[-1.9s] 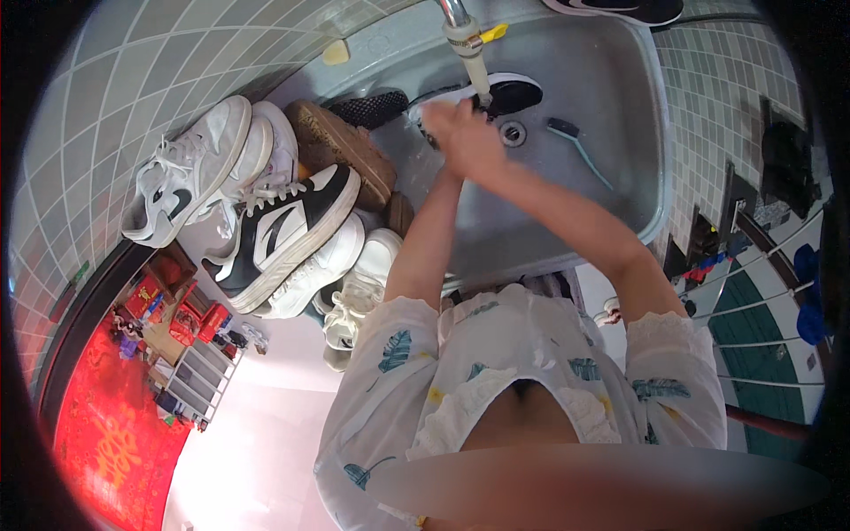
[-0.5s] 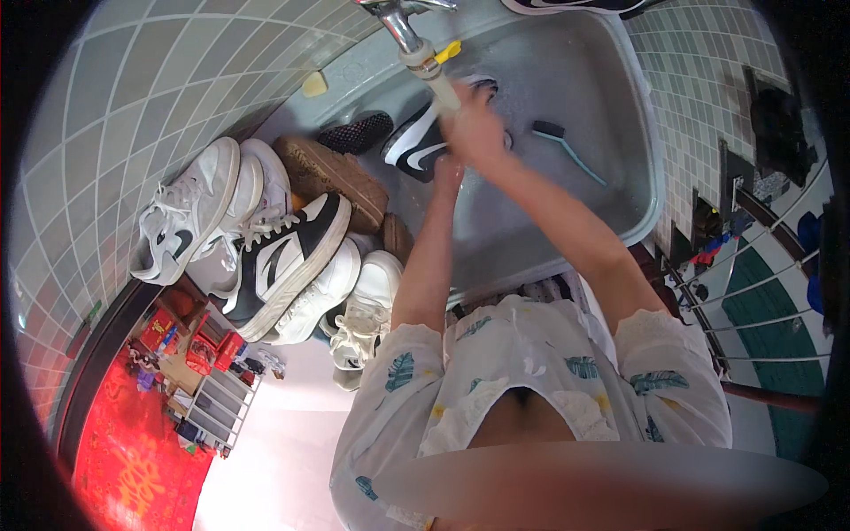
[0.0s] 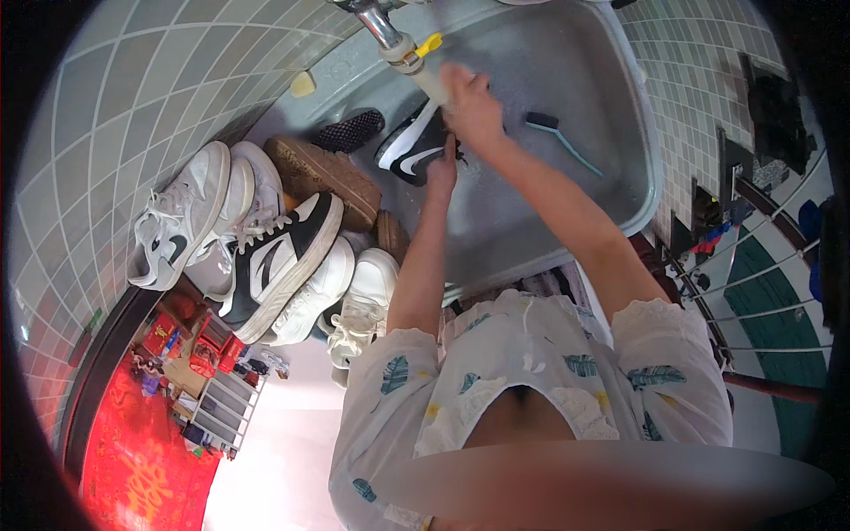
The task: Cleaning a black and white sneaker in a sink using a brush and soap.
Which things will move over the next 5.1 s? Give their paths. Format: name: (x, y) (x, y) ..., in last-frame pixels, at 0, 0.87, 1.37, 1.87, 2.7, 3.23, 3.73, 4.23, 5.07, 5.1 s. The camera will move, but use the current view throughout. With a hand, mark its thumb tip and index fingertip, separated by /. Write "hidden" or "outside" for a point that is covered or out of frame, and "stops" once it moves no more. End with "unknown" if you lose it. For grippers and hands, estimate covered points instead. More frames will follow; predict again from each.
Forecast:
black sneaker with white swoosh: (422, 134) (428, 153) (455, 170) (458, 172) (457, 104) (457, 111) (461, 120) (440, 130) (445, 121) (443, 123)
wooden scrub brush: (452, 82) (448, 90) (461, 101) (454, 100) (439, 117) (428, 134) (489, 79) (445, 107) (468, 95) (451, 116)
left hand: (450, 154)/(448, 130) (463, 170)/(460, 180) (460, 122)/(450, 112) (447, 118)/(433, 103) (431, 158)/(411, 130) (421, 174)/(410, 130) (425, 174)/(428, 121) (413, 178)/(419, 126) (420, 174)/(423, 123) (419, 173)/(421, 123)
right hand: (447, 102)/(449, 68) (453, 100)/(462, 70) (465, 111)/(476, 79) (457, 107)/(474, 72) (437, 130)/(447, 86) (438, 132)/(451, 96) (474, 91)/(496, 68) (449, 113)/(464, 85) (457, 116)/(480, 84) (453, 121)/(477, 88)

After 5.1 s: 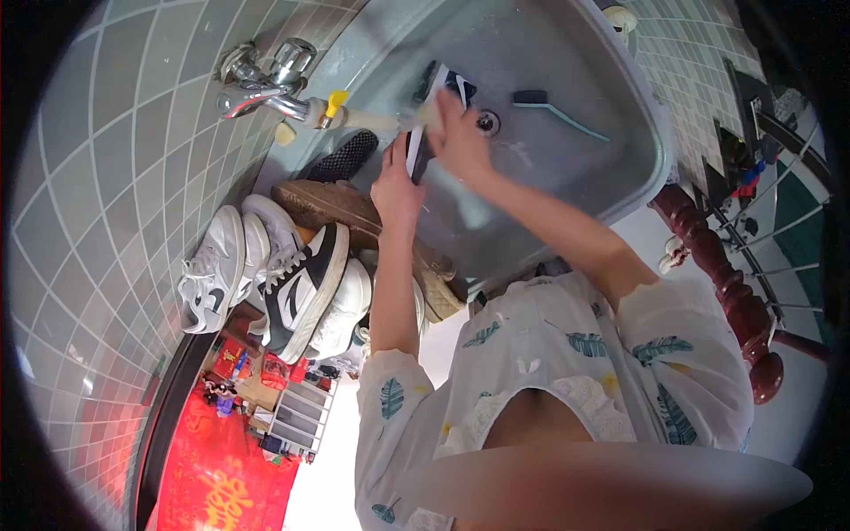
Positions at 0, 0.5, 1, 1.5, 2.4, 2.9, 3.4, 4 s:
black sneaker with white swoosh: (428, 126) (436, 115) (438, 124) (442, 120) (433, 104) (416, 111) (446, 121) (424, 126)
wooden scrub brush: (434, 117) (461, 86) (475, 96) (460, 78) (468, 71) (437, 121) (503, 124) (409, 146)
left hand: (417, 179)/(405, 132) (425, 170)/(403, 126) (423, 186)/(396, 147) (448, 111)/(418, 79) (445, 118)/(415, 86) (435, 124)/(408, 92) (461, 156)/(405, 128) (407, 144)/(395, 123)
right hand: (438, 121)/(453, 82) (451, 103)/(469, 66) (467, 85)/(486, 58) (451, 91)/(467, 60) (458, 72)/(475, 38) (443, 119)/(444, 71) (500, 100)/(497, 73) (424, 148)/(409, 107)

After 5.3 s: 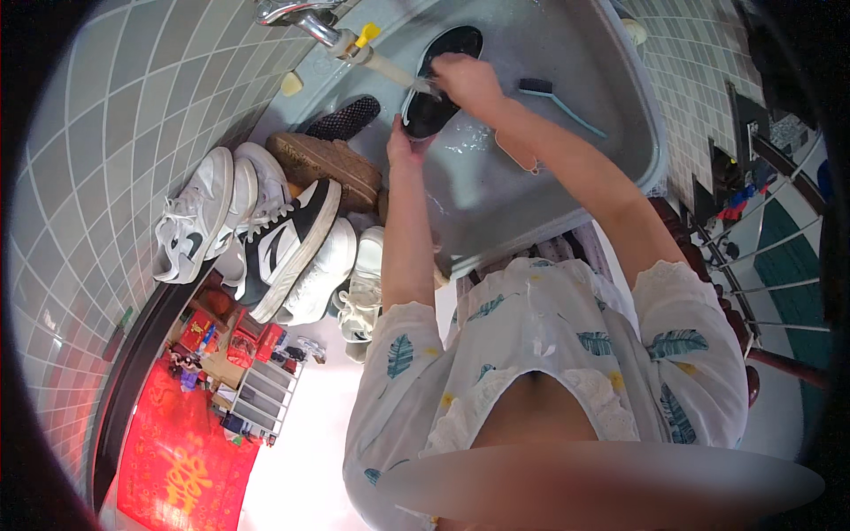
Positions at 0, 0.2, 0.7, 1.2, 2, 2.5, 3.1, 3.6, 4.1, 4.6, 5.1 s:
black sneaker with white swoosh: (436, 90) (456, 83) (457, 82) (454, 85) (456, 87) (464, 93) (452, 98) (442, 102) (454, 99) (451, 97) (430, 108)
light blue long-handled brush: (562, 105) (562, 105) (562, 102) (500, 143) (462, 117) (493, 85) (478, 92) (465, 98) (463, 105) (460, 111) (458, 117)
left hand: (396, 113)/(410, 109) (424, 90)/(416, 71) (449, 84)/(455, 76) (453, 82)/(448, 73) (418, 75)/(425, 79) (426, 72)/(465, 75) (414, 89)/(443, 79) (398, 89)/(430, 79) (408, 83)/(436, 79) (410, 80)/(435, 83) (386, 89)/(412, 93)
right hand: (432, 84)/(441, 71) (453, 69)/(464, 65) (578, 114)/(580, 104) (525, 165)/(524, 158) (458, 113)/(449, 116) (508, 102)/(503, 82) (468, 73)/(466, 72) (481, 98)/(475, 93) (468, 80)/(467, 80) (482, 84)/(481, 86) (483, 124)/(479, 124)

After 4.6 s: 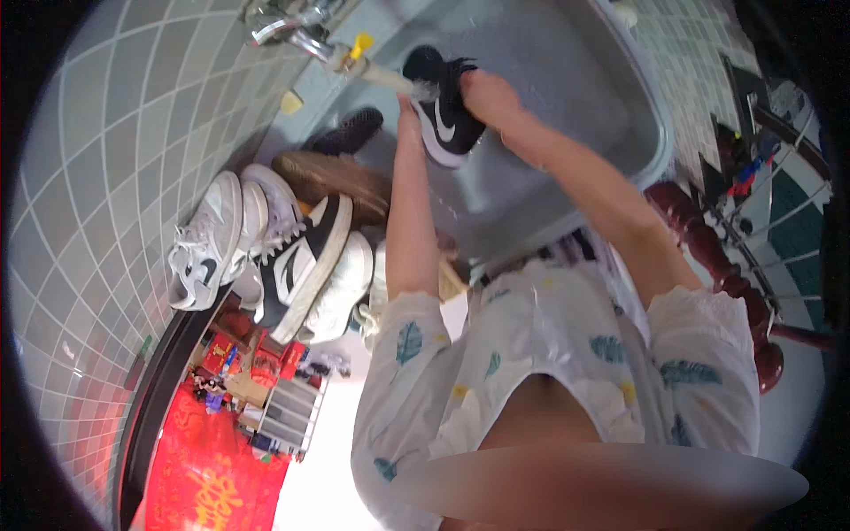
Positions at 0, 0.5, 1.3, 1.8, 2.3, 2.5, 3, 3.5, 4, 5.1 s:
black sneaker with white swoosh: (444, 106) (424, 120) (437, 113) (429, 111) (436, 107) (427, 113) (434, 109) (423, 116) (435, 112) (443, 104)
light blue long-handled brush: (457, 119) (456, 126) (455, 102) (436, 91) (457, 111) (439, 105) (453, 108) (457, 115) (461, 122) (457, 100)
left hand: (400, 94)/(425, 94) (377, 107)/(404, 107) (393, 98)/(415, 101) (386, 90)/(411, 93) (393, 93)/(418, 95) (383, 100)/(407, 103) (391, 96)/(415, 99) (381, 108)/(401, 108) (392, 95)/(416, 98) (403, 87)/(430, 93)
right hand: (471, 89)/(471, 91) (478, 129)/(474, 130) (465, 112)/(463, 114) (456, 93)/(453, 93) (475, 114)/(469, 116) (466, 110)/(454, 103) (476, 116)/(473, 113) (463, 107)/(458, 101) (487, 128)/(477, 116) (478, 107)/(470, 102)

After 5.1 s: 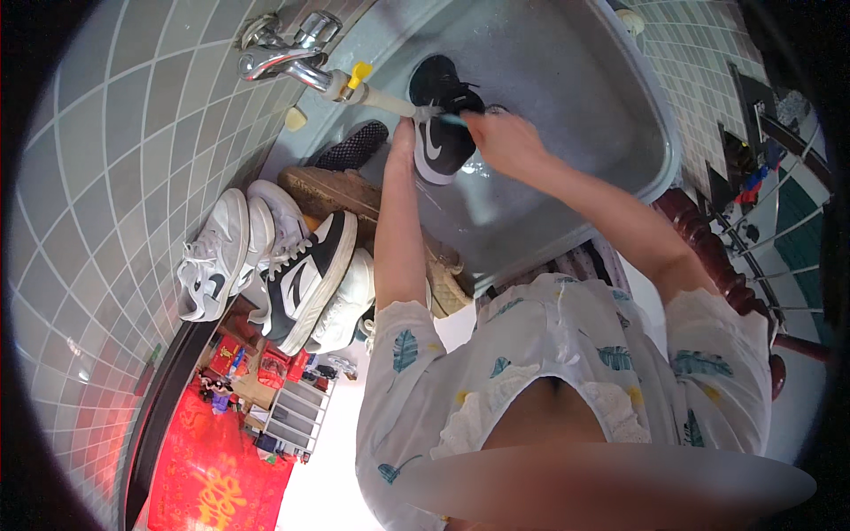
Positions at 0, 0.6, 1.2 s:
light blue long-handled brush: (456, 119) (463, 152) hidden
left hand: (402, 103)/(429, 108) (386, 115)/(412, 117) (397, 119)/(421, 118)
right hand: (476, 126)/(468, 120) (476, 153)/(469, 148) (477, 129)/(475, 125)

